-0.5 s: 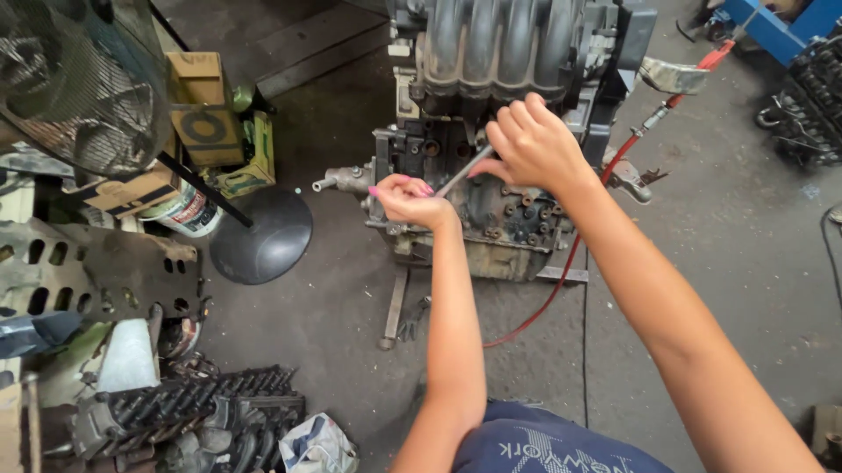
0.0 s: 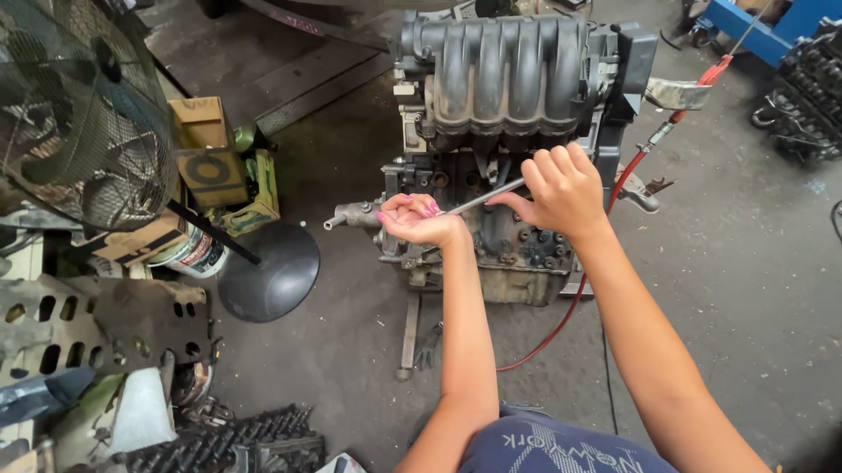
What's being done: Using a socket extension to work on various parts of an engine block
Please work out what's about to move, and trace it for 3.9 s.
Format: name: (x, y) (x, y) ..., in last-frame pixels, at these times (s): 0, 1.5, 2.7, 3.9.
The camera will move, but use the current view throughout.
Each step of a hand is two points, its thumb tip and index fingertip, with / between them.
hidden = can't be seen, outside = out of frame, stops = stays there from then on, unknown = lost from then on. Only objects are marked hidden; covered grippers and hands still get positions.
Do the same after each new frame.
metal T-handle socket wrench with extension: (507, 188) (492, 179) (496, 175) (485, 428)
left hand: (378, 218)/(408, 206) (374, 166)/(408, 167) (384, 116)/(420, 122) (415, 385)/(425, 384)
right hand: (492, 194)/(539, 186) (485, 184)/(533, 194) (474, 181)/(487, 161) (478, 440)/(486, 452)

